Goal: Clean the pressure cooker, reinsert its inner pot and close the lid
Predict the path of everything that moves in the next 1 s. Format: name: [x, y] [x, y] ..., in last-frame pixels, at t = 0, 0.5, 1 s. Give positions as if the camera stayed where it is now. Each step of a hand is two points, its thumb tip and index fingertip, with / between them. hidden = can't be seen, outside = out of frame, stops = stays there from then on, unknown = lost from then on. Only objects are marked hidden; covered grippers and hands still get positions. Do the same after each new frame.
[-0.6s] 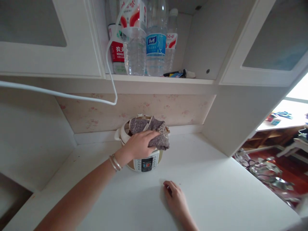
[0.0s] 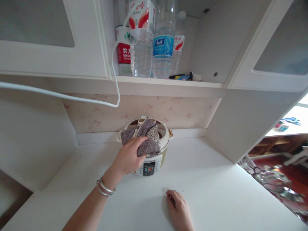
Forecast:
gray-brown patterned cloth: [145, 137] [157, 162] [172, 198]
left hand: [144, 153]/[149, 138] [155, 188]/[165, 169] [136, 177]/[139, 176]
right hand: [169, 196]/[166, 195] [184, 186]/[173, 173] [186, 197]/[181, 187]

